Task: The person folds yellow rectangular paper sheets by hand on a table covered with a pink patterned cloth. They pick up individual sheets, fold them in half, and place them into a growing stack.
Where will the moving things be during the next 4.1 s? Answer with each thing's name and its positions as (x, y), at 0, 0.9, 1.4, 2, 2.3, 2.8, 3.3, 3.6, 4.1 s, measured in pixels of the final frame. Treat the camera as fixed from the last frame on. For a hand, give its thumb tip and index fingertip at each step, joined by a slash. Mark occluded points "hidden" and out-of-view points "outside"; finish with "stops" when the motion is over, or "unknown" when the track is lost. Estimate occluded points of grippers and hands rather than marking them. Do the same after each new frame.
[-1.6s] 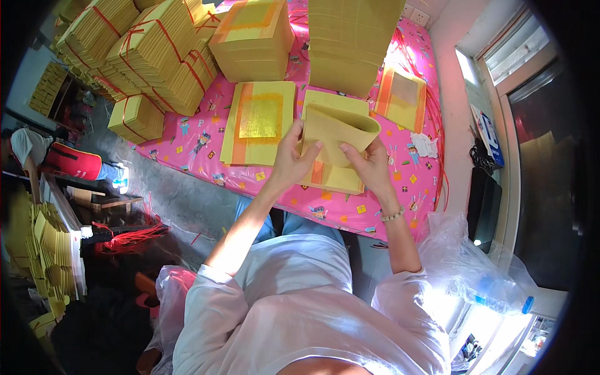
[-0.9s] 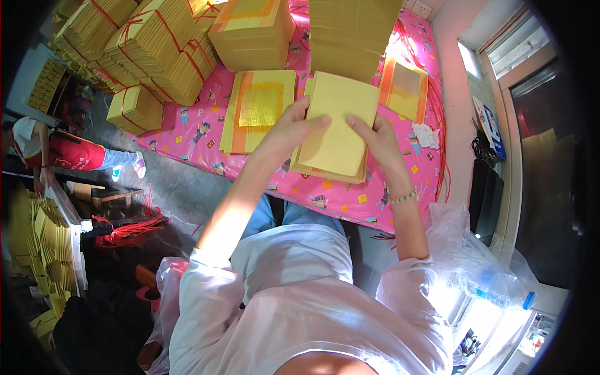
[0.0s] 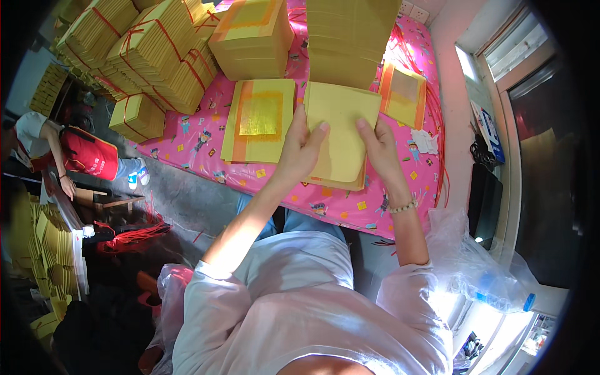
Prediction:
yellow paper sheets with silver foil: (341, 132) (331, 142) (322, 134) (326, 144) (327, 165) (399, 142) (396, 160) (404, 159) (404, 159)
left hand: (328, 123)/(324, 103) (318, 131)/(318, 114) (312, 123)/(311, 106) (313, 133)/(311, 117) (318, 151)/(320, 134) (307, 134)/(306, 120) (281, 153)/(282, 145) (219, 208)/(223, 205) (242, 227)/(246, 230)
right hand: (355, 119)/(350, 111) (352, 139)/(345, 140) (343, 155)/(338, 156) (348, 160)/(344, 157) (356, 156)/(354, 150) (424, 158)/(425, 154) (415, 174)/(425, 164) (376, 166)/(374, 157) (345, 161)/(338, 154)

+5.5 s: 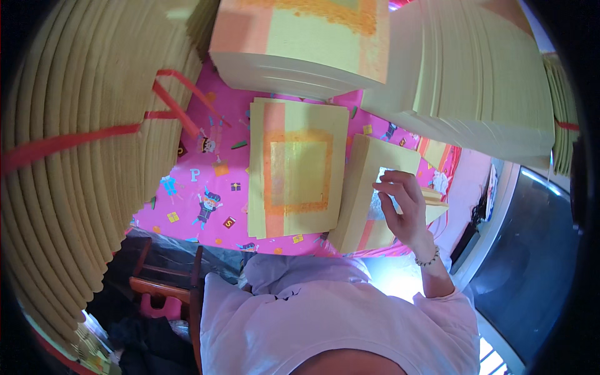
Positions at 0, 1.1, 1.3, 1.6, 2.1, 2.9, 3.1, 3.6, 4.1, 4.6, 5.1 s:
yellow paper sheets with silver foil: (380, 192) (380, 192) (380, 192) (380, 192) (380, 192) (380, 199) (380, 199) (381, 222) (389, 206) (380, 212) (389, 214)
left hand: (224, 180)/(227, 182) (209, 233)/(210, 234) (206, 237)/(206, 236) (286, 251)/(286, 247) (346, 235)/(347, 230) (351, 235)/(350, 233) (352, 235)/(354, 230) (359, 245)/(363, 231) (359, 227)/(370, 203) (372, 222)/(388, 199) (385, 233)/(393, 209)
right hand: (383, 197)/(380, 187) (369, 241)/(380, 228) (368, 236)/(378, 225) (367, 233)/(376, 223) (370, 232)/(371, 224) (372, 236)/(378, 228) (372, 236)/(377, 229) (402, 253)/(436, 231) (378, 241)/(398, 213) (377, 234)/(394, 212) (392, 229)/(402, 209)

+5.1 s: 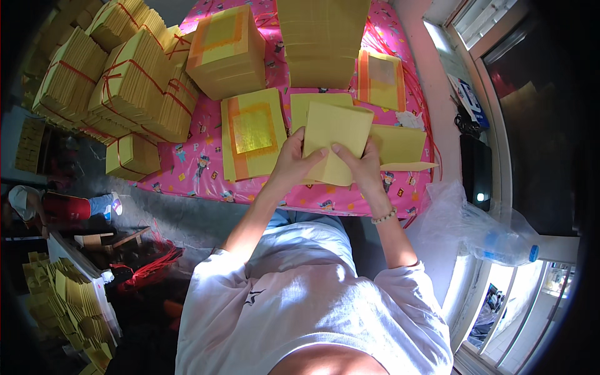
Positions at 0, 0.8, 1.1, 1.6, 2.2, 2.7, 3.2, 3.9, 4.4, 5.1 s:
yellow paper sheets with silver foil: (336, 142) (332, 138) (334, 138) (334, 135) (337, 137) (332, 154) (325, 163) (313, 149) (324, 174) (342, 217)
left hand: (325, 148)/(324, 127) (313, 141)/(315, 128) (319, 140)/(318, 125) (324, 125)/(326, 116) (322, 128)/(321, 116) (318, 142)/(318, 127) (312, 146)/(315, 132) (299, 134)/(301, 120) (310, 153)/(311, 141) (343, 204)/(345, 195)
right hand: (334, 146)/(340, 130) (331, 145)/(340, 120) (333, 143)/(341, 122) (341, 129)/(343, 118) (339, 138)/(349, 117) (354, 135)/(352, 130) (341, 155)/(335, 149) (330, 178)/(324, 179) (347, 165)/(343, 159) (395, 209)/(394, 202)

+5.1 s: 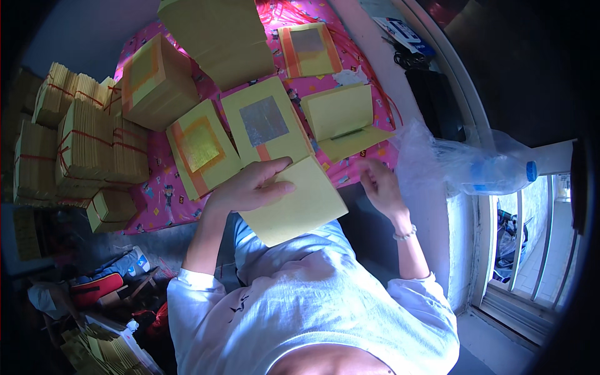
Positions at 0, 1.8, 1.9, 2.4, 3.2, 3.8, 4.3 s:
yellow paper sheets with silver foil: (293, 201) (339, 111) (340, 111) (333, 106) stops
yellow paper sheets with silver foil: (266, 126) (266, 126) (266, 126) (266, 126) (255, 130) (253, 128) (248, 127)
left hand: (293, 186)/(295, 177) (340, 112)/(334, 97) (339, 112)/(333, 98) (289, 126)/(284, 115) (264, 172)/(258, 171) (267, 172)/(261, 160) (247, 151)/(242, 135)
right hand: (361, 172)/(358, 165) (361, 121)/(369, 108) (360, 121)/(367, 108) (328, 136)/(328, 123) (292, 156)/(291, 152) (289, 157)/(288, 150) (284, 122)/(295, 89)

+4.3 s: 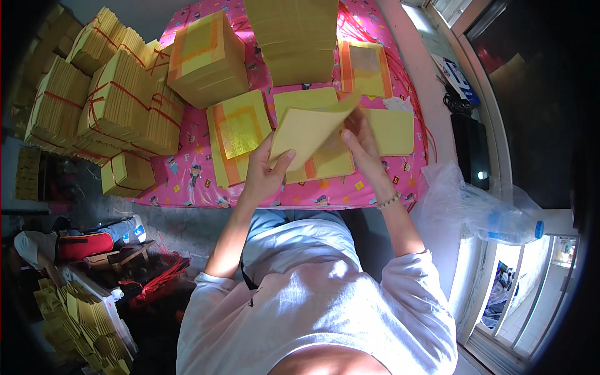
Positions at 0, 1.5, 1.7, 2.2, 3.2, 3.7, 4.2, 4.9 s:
yellow paper sheets with silver foil: (309, 131) (336, 136) (339, 136) (339, 139) (337, 136) (336, 148) (332, 148) (345, 154)
left hand: (294, 153)/(293, 135) (323, 144)/(317, 124) (324, 139)/(321, 124) (328, 139)/(327, 121) (325, 134)/(321, 115) (322, 141)/(321, 125) (319, 140)/(318, 125) (330, 145)/(330, 133)
right hand: (337, 134)/(351, 105) (334, 144)/(336, 128) (337, 141)/(340, 126) (340, 139)/(346, 122) (357, 117)/(346, 113) (359, 123)/(353, 123) (344, 155)/(338, 150) (362, 160)/(358, 152)

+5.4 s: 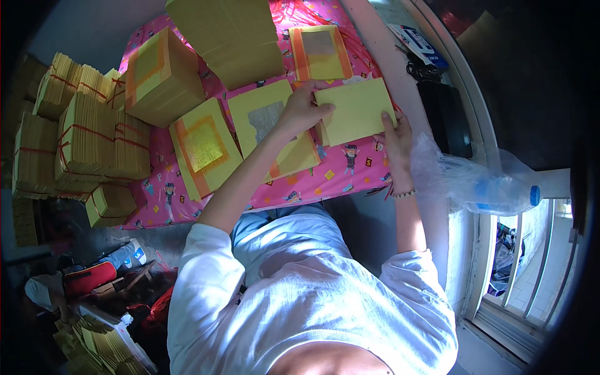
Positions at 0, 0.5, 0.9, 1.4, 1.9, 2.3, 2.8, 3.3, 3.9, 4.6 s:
yellow paper sheets with silver foil: (355, 111) (348, 119) (338, 110) stops
left hand: (334, 108)/(327, 92) (323, 114)/(323, 93) (289, 147)/(286, 129) (270, 183)/(265, 172) (268, 176)/(264, 173) (268, 176)/(264, 172) (259, 157)/(261, 144) (255, 159)/(251, 137) (259, 141)/(249, 120) (250, 115)/(255, 103)
right hand: (384, 114)/(384, 114) (369, 122)/(379, 121) (356, 126)/(364, 115) (305, 171)/(300, 160) (303, 164)/(301, 160) (302, 163)/(301, 159) (283, 147)/(289, 117) (267, 164)/(275, 108) (266, 145)/(269, 122) (263, 118)/(271, 98)

